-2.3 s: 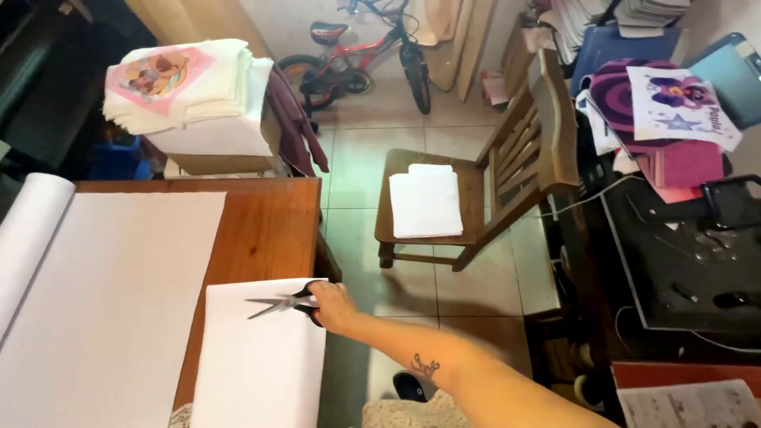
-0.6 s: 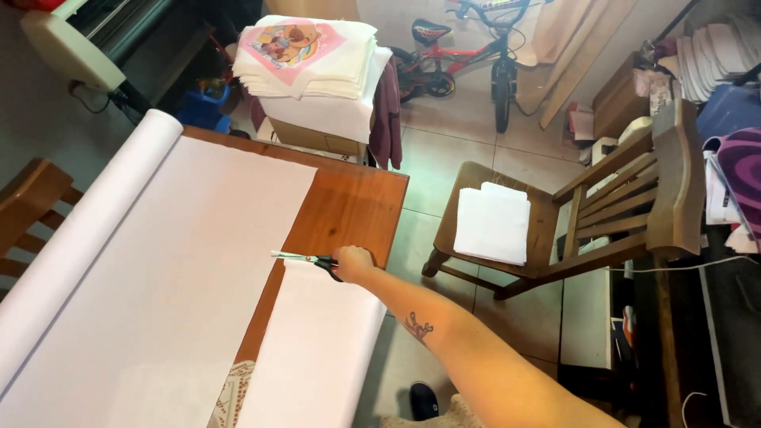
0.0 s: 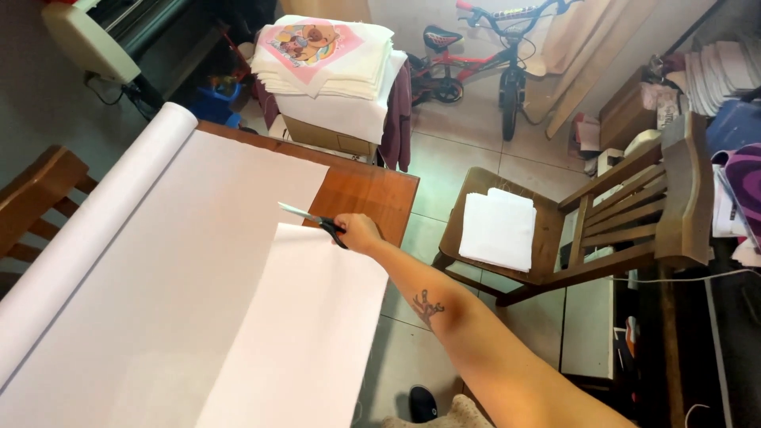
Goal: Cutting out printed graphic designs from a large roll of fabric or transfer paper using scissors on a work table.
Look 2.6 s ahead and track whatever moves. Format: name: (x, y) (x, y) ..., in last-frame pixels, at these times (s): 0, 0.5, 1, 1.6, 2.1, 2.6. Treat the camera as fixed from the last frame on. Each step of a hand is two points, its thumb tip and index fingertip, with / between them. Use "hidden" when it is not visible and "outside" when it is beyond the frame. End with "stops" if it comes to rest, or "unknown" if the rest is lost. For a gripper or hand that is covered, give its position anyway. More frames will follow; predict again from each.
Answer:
black-handled scissors: (319, 220) (333, 226) (332, 230) outside (282, 417) (289, 391)
folded white fabric strip: (297, 357) (285, 358) (274, 410) outside outside outside
right hand: (336, 238)/(333, 231) (346, 240)/(349, 232) (353, 241)/(347, 235) outside outside (301, 411)/(319, 401)

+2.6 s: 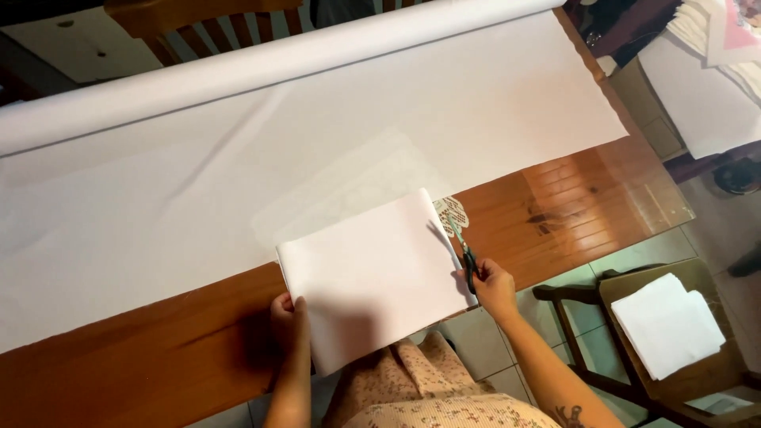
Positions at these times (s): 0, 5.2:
black-handled scissors: (465, 251) (673, 95)
folded white fabric strip: (372, 281) (467, 240)
right hand: (461, 270)/(477, 278) (663, 111)/(681, 101)

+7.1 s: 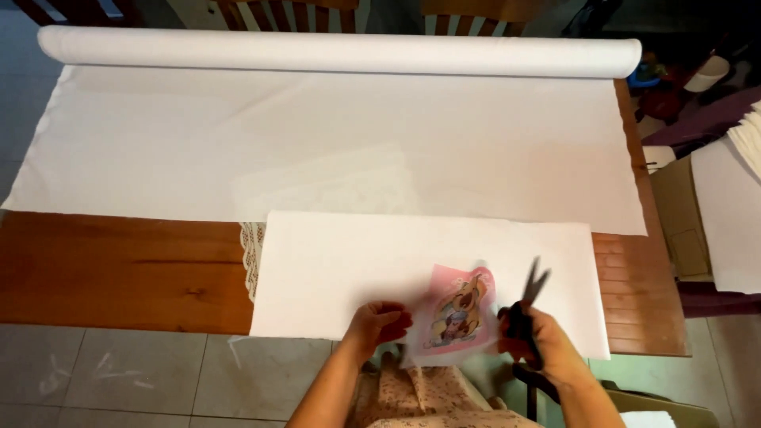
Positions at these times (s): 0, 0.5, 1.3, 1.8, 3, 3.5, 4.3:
black-handled scissors: (524, 309) (433, 241) (379, 291) (378, 290) (400, 276) (391, 236) (379, 244)
pink capybara print cloth: (455, 314) (381, 307) (313, 267) (315, 275) (311, 272) stops
left hand: (400, 311)/(405, 309) (395, 291)/(422, 325) (274, 287)/(264, 296) (267, 297)/(262, 300) (305, 287)/(302, 272) (327, 277)/(331, 264) (329, 276)/(336, 257)
right hand: (501, 339)/(500, 326) (373, 281)/(385, 267) (386, 319)/(391, 317) (378, 321)/(386, 320) (377, 294)/(391, 300) (369, 254)/(379, 263) (369, 262)/(371, 274)

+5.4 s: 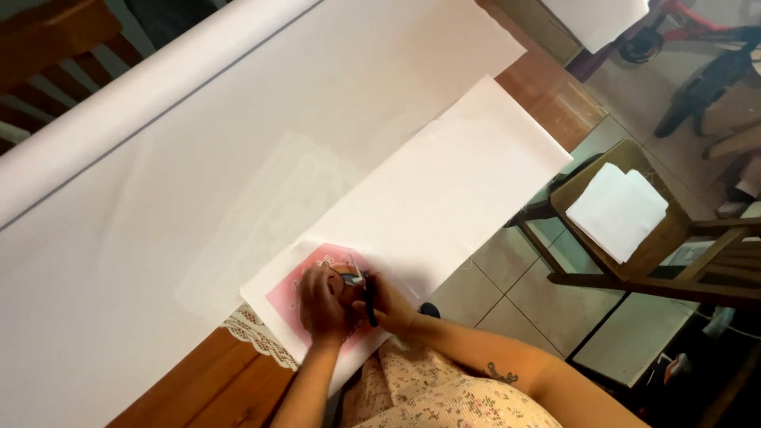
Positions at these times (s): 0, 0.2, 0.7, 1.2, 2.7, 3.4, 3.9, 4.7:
black-handled scissors: (365, 288) (359, 290) (356, 293) (379, 283) (461, 327) stops
left hand: (331, 281)/(326, 265) (306, 241)/(301, 232) (324, 242)/(323, 224) (344, 289)/(332, 267) (411, 306)/(403, 277) (408, 307)/(402, 281) stops
right hand: (352, 303)/(359, 279) (354, 306)/(357, 277) (351, 310)/(356, 282) (385, 304)/(377, 277) (467, 350)/(479, 353) (468, 348)/(479, 352) (470, 349)/(477, 357) (470, 345)/(474, 357)

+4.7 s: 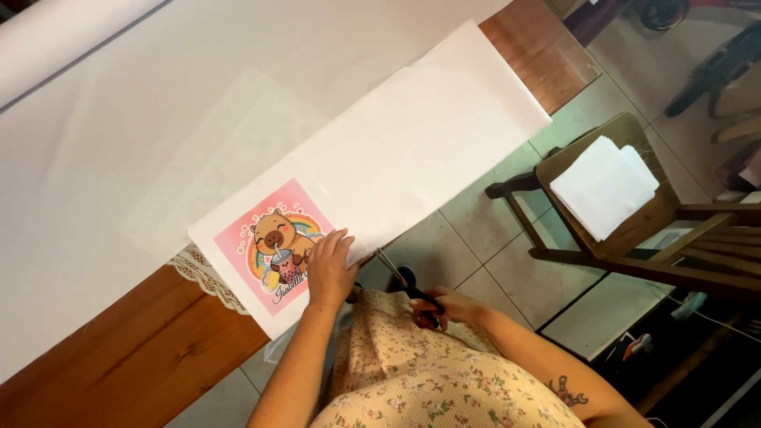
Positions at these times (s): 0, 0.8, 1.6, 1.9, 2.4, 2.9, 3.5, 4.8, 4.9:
black-handled scissors: (405, 284) (406, 279) (387, 276) (388, 275) (387, 273) (385, 269) (379, 262) (370, 252) (369, 249)
left hand: (357, 262)/(351, 240) (352, 260)/(351, 239) (350, 247)/(340, 226) stops
right hand: (409, 305)/(415, 318) (409, 298)/(414, 312) (381, 297)/(399, 307) (380, 297)/(398, 307) (382, 298)/(402, 307) (385, 293)/(403, 304) (377, 289)/(396, 301) (373, 277)/(388, 294) (370, 274)/(385, 291)

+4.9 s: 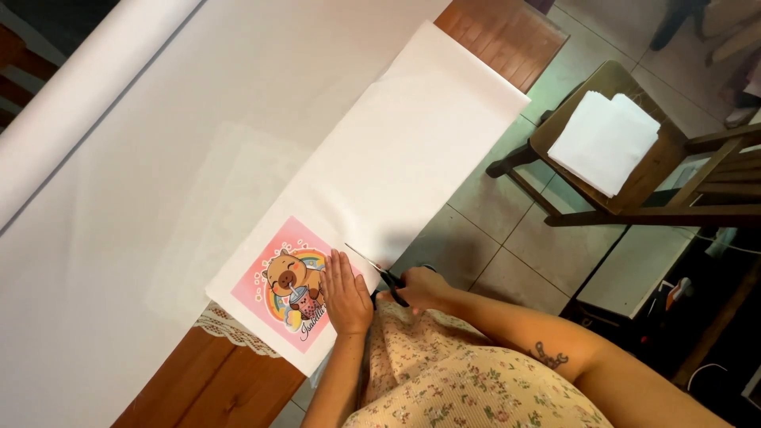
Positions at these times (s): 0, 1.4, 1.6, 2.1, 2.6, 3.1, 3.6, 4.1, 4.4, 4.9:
black-handled scissors: (379, 270) (363, 260) (364, 259) (361, 256) (356, 254) (351, 254) (345, 249) (340, 243) (334, 239) (327, 234)
left hand: (359, 276)/(343, 253) (357, 278)/(339, 255) (357, 278)/(339, 256) (357, 278)/(327, 260) (358, 279)/(332, 260) (389, 293)/(376, 278) (379, 284)/(376, 279) (373, 284)/(375, 280) (368, 280)/(371, 279) (370, 280)/(377, 262)
right hand: (385, 294)/(404, 307) (369, 285)/(389, 302) (376, 286)/(392, 298) (373, 283)/(384, 295) (370, 280)/(377, 292) (357, 281)/(367, 293) (354, 272)/(364, 285) (352, 266)/(364, 269) (343, 269)/(354, 273) (322, 259)/(354, 262)

